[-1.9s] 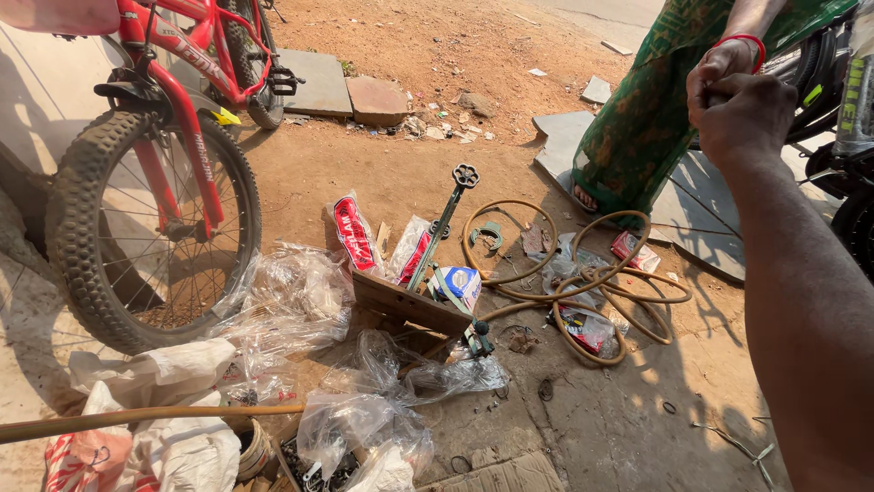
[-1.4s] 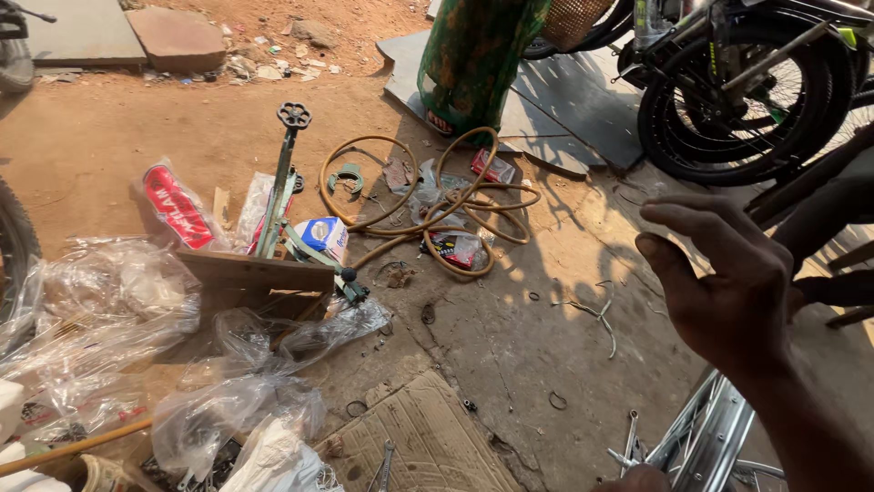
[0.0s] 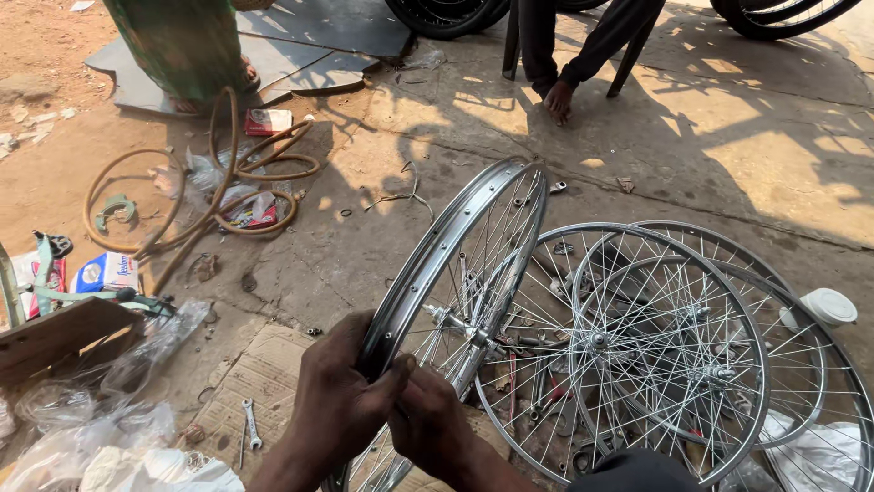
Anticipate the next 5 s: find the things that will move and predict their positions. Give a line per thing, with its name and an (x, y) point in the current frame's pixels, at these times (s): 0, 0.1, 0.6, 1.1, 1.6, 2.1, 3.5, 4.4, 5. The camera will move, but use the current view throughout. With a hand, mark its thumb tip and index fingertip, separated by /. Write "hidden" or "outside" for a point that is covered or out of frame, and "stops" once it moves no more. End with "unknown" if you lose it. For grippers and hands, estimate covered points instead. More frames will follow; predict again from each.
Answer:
silver spoked bicycle wheel: (448, 323) (439, 325) (392, 340) (411, 319) (435, 321) (452, 311) (418, 316) (423, 313) (426, 313)
small round metal spoke key: hidden hidden (348, 429) (330, 442) (345, 435) (361, 428) (348, 443) (345, 413) (336, 418)
left hand: (404, 364)/(383, 334) (401, 368)/(382, 341) (341, 353)/(323, 325) (329, 379)/(314, 338) (359, 370)/(344, 329) (383, 359)/(364, 325) (337, 350)/(321, 307) (348, 342)/(332, 319) (346, 350)/(327, 318)
right hand: (382, 398)/(381, 392) (381, 393)/(385, 391) (346, 442)/(356, 430) (338, 451)/(329, 438) (364, 440)/(371, 436) (362, 435)/(360, 424) (351, 456)/(355, 435) (350, 429)/(355, 414) (331, 421)/(331, 417)

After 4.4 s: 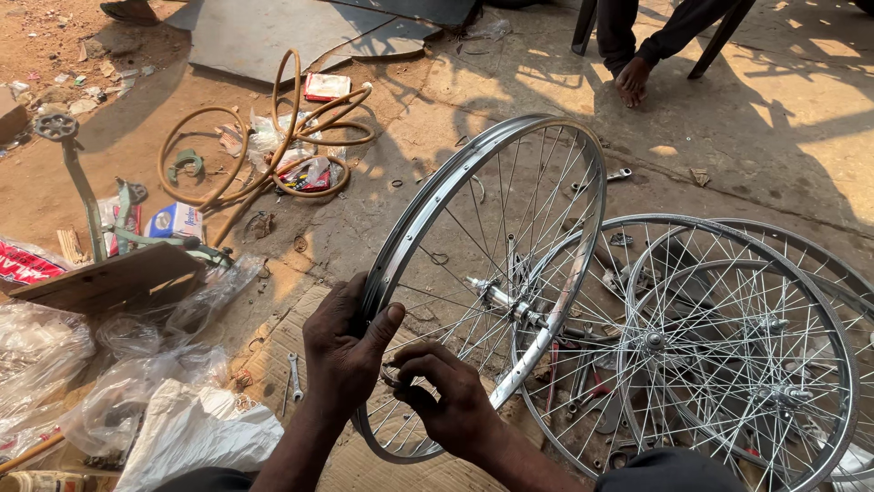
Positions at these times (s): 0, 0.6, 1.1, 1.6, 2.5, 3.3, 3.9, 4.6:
silver spoked bicycle wheel: (481, 287) (484, 287) (480, 286) (476, 285) (478, 284) (455, 290) (467, 283) (464, 284)
small round metal spoke key: (391, 379) (381, 382) (377, 390) (369, 395) (362, 411) (394, 374) (391, 368) (366, 404)
left hand: (402, 308)/(387, 284) (399, 316)/(383, 282) (398, 316)/(382, 279) (383, 319)/(367, 282) (371, 328)/(357, 289) (376, 298)/(360, 288) (376, 314)/(358, 295) (375, 305)/(354, 281)
right hand: (394, 395)/(401, 380) (377, 384)/(377, 380) (378, 397)/(377, 389) (372, 419)/(369, 395) (365, 406)/(362, 396) (396, 394)/(403, 380) (392, 377)/(396, 372) (373, 415)/(371, 397)

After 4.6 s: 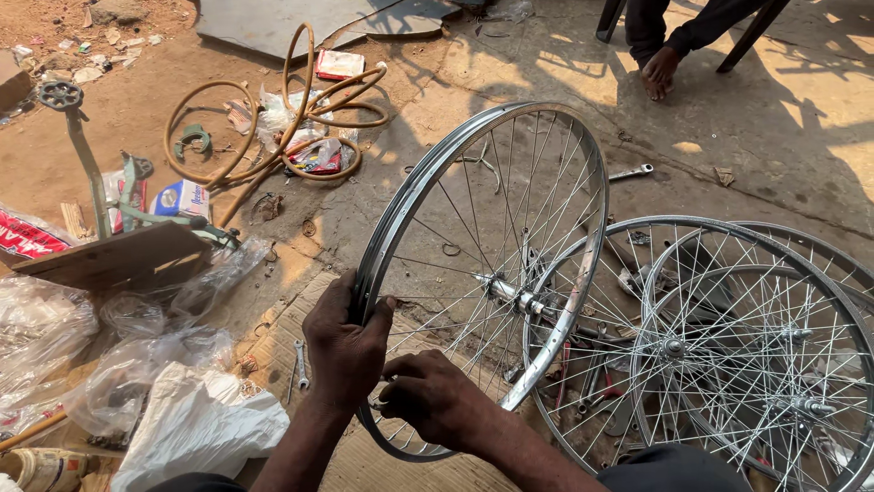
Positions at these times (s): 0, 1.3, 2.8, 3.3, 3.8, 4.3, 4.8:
silver spoked bicycle wheel: (485, 282) (490, 280) (515, 259) (509, 255) (503, 254) stops
small round metal spoke key: (378, 400) (377, 405) hidden hidden hidden hidden (392, 377)
left hand: (391, 299)/(371, 273) (395, 302)/(375, 275) (399, 315)/(385, 302) (401, 298)/(382, 274) (391, 295)/(374, 276) (402, 297)/(385, 277) (397, 300)/(378, 276)
right hand: (385, 411)/(383, 394) (389, 395)/(389, 390) (398, 380)/(395, 366) (391, 364)/(390, 365) (377, 382)/(379, 370) (382, 370)/(386, 365) (389, 396)/(394, 378)

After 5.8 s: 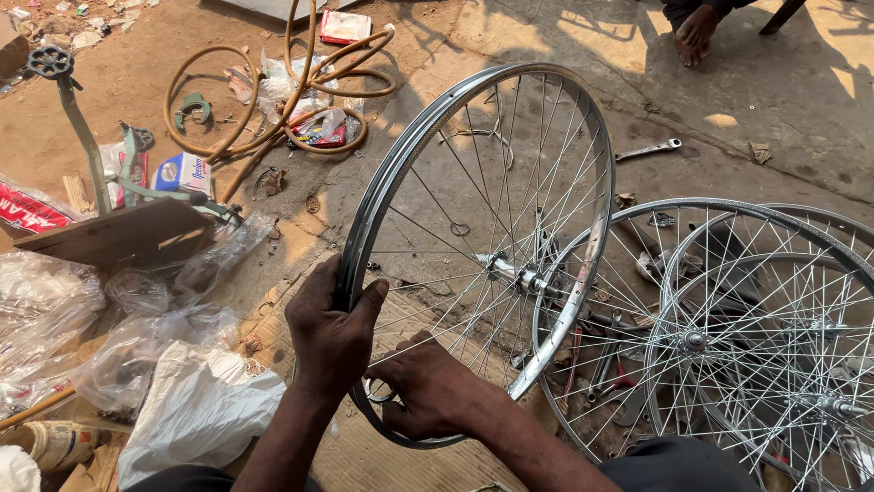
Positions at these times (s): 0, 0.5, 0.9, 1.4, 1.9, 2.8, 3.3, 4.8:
small round metal spoke key: (378, 391) (374, 383) (375, 389) (377, 383) (379, 390) (376, 391) hidden (393, 372)
right hand: (402, 405)/(372, 377) (386, 408)/(386, 394) (389, 388)/(383, 385) (381, 405)/(384, 393) (394, 385)/(387, 381) (382, 379)/(384, 377) (381, 382)/(375, 379) (389, 390)/(390, 366)

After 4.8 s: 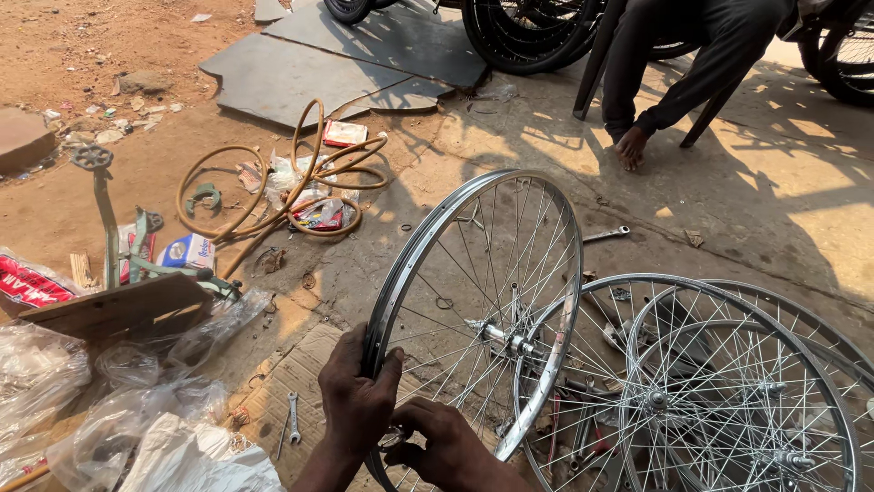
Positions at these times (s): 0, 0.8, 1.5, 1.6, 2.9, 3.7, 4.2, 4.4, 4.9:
silver spoked bicycle wheel: (478, 332) (490, 327) (493, 327) (493, 326) (501, 323) stops
left hand: (398, 351)/(379, 327) (410, 349)/(393, 323) (412, 353)/(394, 326) (413, 350)/(396, 324) (419, 355)/(401, 341) (421, 352)/(402, 337) (423, 349)/(404, 340) (424, 351)/(402, 340) (434, 351)/(408, 340)
right hand: (388, 455)/(389, 430) (391, 432)/(390, 423) (397, 464)/(392, 441) (395, 465)/(395, 443) (391, 461)/(397, 442) (407, 409)/(412, 401) (397, 419)/(404, 403) (387, 408)/(390, 399) (393, 411)/(397, 398)

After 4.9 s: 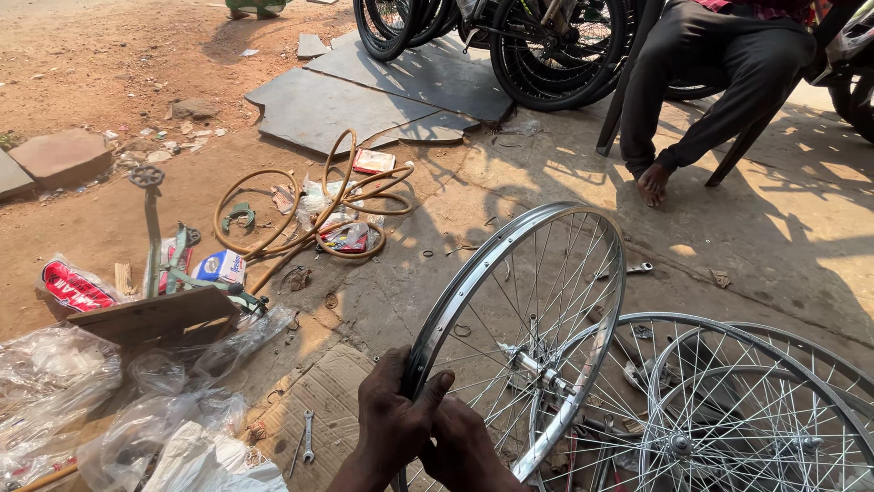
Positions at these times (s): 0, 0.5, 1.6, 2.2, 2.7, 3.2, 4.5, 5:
small round metal spoke key: hidden hidden (429, 429) (411, 438) (391, 457) (393, 469) (408, 448) (420, 429)
left hand: (450, 375)/(425, 362) (425, 359)/(409, 347) (426, 363)/(408, 344) (418, 366)/(399, 348) (422, 370)/(404, 351) (428, 379)/(413, 363) (424, 377)/(407, 362) (431, 377)/(414, 358)
right hand: (406, 434)/(411, 422) (412, 477)/(405, 452) (432, 434)/(431, 425) (415, 447)/(415, 438) (394, 472)/(395, 458) (402, 465)/(401, 468) (411, 454)/(405, 445) (417, 447)/(425, 438)

